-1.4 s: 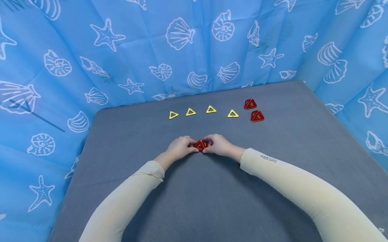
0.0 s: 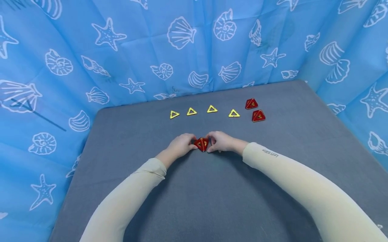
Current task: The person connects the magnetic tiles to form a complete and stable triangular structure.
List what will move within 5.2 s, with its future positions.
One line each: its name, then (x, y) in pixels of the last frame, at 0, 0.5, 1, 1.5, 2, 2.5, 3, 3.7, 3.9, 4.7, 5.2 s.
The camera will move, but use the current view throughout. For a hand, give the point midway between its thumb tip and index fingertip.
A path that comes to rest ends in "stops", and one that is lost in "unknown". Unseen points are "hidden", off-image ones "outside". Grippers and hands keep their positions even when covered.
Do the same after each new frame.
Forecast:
red magnetic tile pyramid: (202, 144) (201, 144) (201, 143) (202, 143) (201, 143) (201, 143) (201, 145) (202, 152) (203, 153) (204, 153) (215, 146)
left hand: (200, 145) (201, 152) (202, 151) (202, 151) (203, 146) (203, 144) (203, 147) (203, 154) (204, 157) (205, 157) (216, 151)
right hand: (209, 145) (211, 146) (211, 147) (210, 147) (208, 144) (208, 144) (208, 147) (210, 154) (211, 155) (211, 154) (223, 148)

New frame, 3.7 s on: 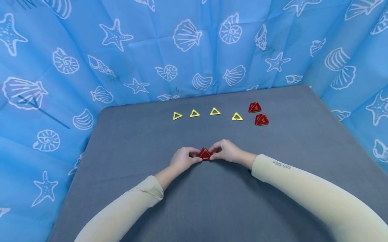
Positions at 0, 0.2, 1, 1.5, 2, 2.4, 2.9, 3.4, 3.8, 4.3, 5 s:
red magnetic tile pyramid: (205, 154) (205, 155) (207, 155) (218, 149) (234, 145) (246, 142) (261, 139) (270, 136) stops
left hand: (206, 157) (206, 159) (208, 159) (218, 154) (235, 149) (246, 146) (261, 144) (268, 141) stops
right hand: (213, 157) (213, 157) (213, 157) (226, 151) (243, 146) (255, 143) (269, 140) (279, 137) stops

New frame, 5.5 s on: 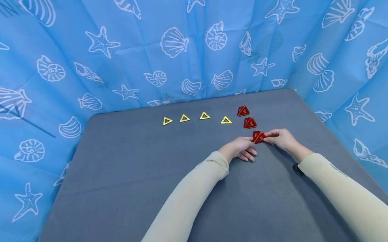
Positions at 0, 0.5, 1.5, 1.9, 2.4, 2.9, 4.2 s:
left hand: (257, 142) (257, 141) (237, 138) (211, 136) (179, 133) (167, 127) (169, 119)
right hand: (267, 138) (266, 138) (269, 128) (253, 120) (224, 122) (205, 122) (186, 117)

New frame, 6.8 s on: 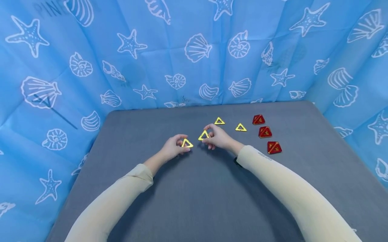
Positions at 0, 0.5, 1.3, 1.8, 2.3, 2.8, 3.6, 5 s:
yellow triangular magnetic tile: (187, 144) (192, 152) (195, 162) (196, 162) stops
yellow triangular magnetic tile: (204, 136) (207, 145) (211, 151) (210, 154) (207, 154) (204, 154) (201, 155) (198, 153)
left hand: (193, 143) (198, 152) (202, 162) (199, 161) (201, 161) (200, 161) (200, 162) (198, 159)
right hand: (206, 135) (210, 143) (216, 150) (214, 153) (210, 154) (207, 155) (204, 157) (202, 151)

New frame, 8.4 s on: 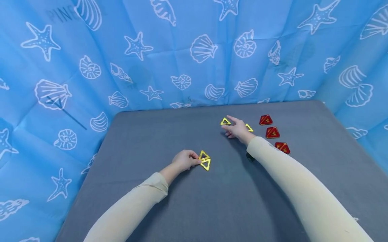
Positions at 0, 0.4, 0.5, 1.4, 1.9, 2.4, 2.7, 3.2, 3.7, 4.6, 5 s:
yellow triangular magnetic tile: (226, 122) (226, 122) (226, 122) (225, 123) (224, 126) (221, 131) (225, 135) (224, 147) (223, 152) (215, 162) (214, 161)
right hand: (229, 121) (228, 120) (228, 120) (227, 123) (227, 127) (223, 130) (225, 135) (227, 146) (226, 151) (217, 162) (216, 160)

